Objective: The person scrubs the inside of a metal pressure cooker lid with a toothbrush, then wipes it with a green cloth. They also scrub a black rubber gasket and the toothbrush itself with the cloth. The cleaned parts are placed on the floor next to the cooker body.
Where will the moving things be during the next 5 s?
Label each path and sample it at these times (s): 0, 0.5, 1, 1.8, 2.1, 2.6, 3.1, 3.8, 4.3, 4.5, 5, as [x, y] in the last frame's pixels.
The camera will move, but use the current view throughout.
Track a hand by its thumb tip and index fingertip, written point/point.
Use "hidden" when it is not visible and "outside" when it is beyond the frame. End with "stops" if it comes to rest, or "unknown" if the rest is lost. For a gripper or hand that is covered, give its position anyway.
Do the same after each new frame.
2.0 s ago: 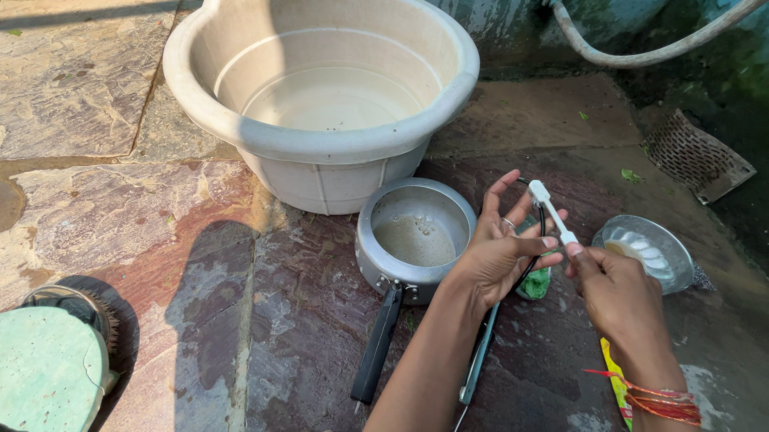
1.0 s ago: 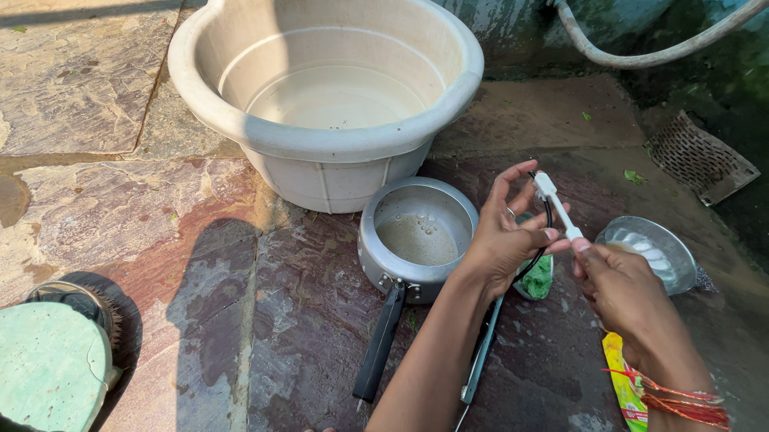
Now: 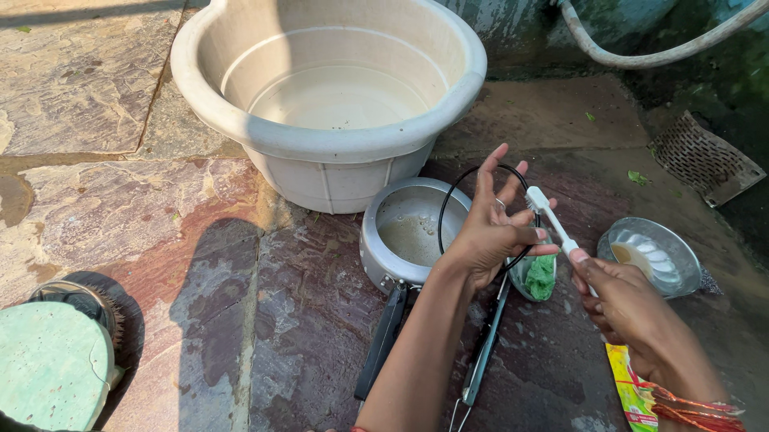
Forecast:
white and pink toothbrush: [567, 241] [574, 231] [558, 230] [568, 226] [557, 236] [559, 230] [573, 231] [568, 220] [572, 216] [567, 221] [568, 225]
black rubber gasket ring: [489, 221] [527, 226] [521, 235] [521, 228] [506, 213] [509, 208] [519, 209] [512, 222] [511, 229] stops
left hand: [542, 236]/[505, 144] [549, 207]/[524, 171] [544, 238]/[514, 163] [557, 241]/[524, 156] [534, 224]/[492, 140] [537, 209]/[490, 130] [552, 221]/[515, 124] [550, 210]/[512, 153] [563, 228]/[529, 145] [556, 233]/[519, 149] [553, 233]/[512, 147]
right hand: [576, 252]/[585, 293] [582, 244]/[585, 283] [567, 243]/[568, 285] [576, 239]/[573, 280] [568, 251]/[573, 289] [571, 243]/[576, 286] [581, 242]/[586, 282] [578, 231]/[584, 277] [584, 228]/[577, 272] [579, 229]/[582, 276] [578, 236]/[580, 279]

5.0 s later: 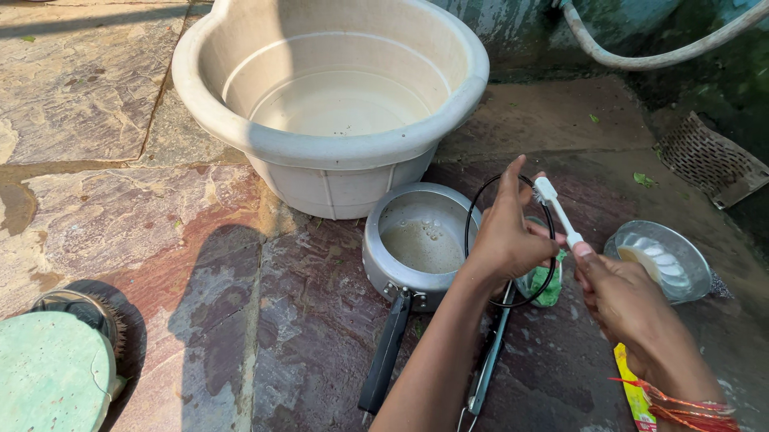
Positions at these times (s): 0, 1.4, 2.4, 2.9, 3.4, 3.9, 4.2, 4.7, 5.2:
white and pink toothbrush: [572, 235] [600, 240] [592, 227] [580, 228] [580, 235] [581, 234] [573, 245] [568, 247] [575, 254]
black rubber gasket ring: [511, 240] [538, 240] [535, 239] [522, 235] [514, 240] [515, 242] [500, 231] [505, 236] [501, 245]
left hand: [557, 245]/[515, 156] [565, 247]/[553, 165] [582, 256]/[550, 161] [565, 226]/[546, 166] [568, 235]/[543, 167] [571, 224]/[548, 171] [548, 219]/[526, 165] [544, 225]/[511, 164] [539, 247]/[538, 177]
right hand: [582, 247]/[584, 291] [612, 252]/[619, 301] [604, 239]/[602, 283] [593, 239]/[594, 284] [591, 244]/[589, 290] [593, 241]/[598, 292] [584, 252]/[600, 305] [579, 255]/[594, 305] [591, 257]/[605, 309]

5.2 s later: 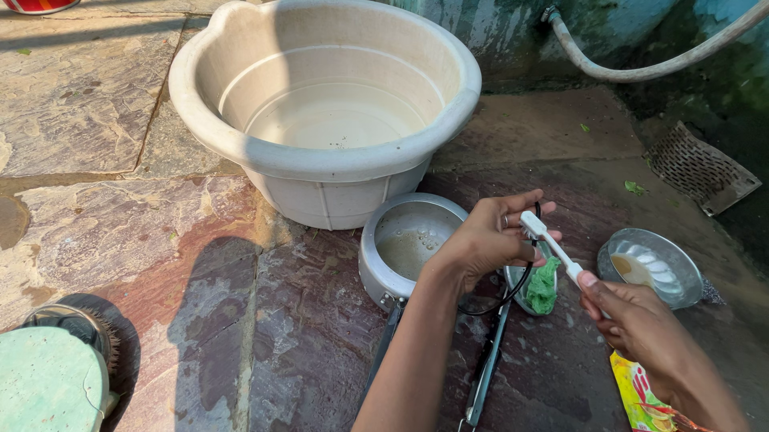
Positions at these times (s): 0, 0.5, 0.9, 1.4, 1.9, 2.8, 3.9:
white and pink toothbrush: [571, 265] [577, 260] [581, 259] [567, 267] [576, 255] [579, 251] [601, 248]
black rubber gasket ring: [497, 257] [500, 239] [493, 240] [478, 234] [482, 242] [505, 234] [511, 236]
left hand: [535, 259]/[533, 190] [530, 254]/[533, 187] [523, 249]/[532, 197] [512, 240]/[510, 187] [536, 217]/[531, 195] [537, 217]/[543, 210] [553, 238]/[558, 212]
right hand: [586, 269]/[601, 320] [589, 273]/[575, 282] [594, 275]/[582, 271] [580, 279]/[569, 286] [586, 270]/[568, 272] [589, 266]/[569, 271] [609, 262]/[588, 271]

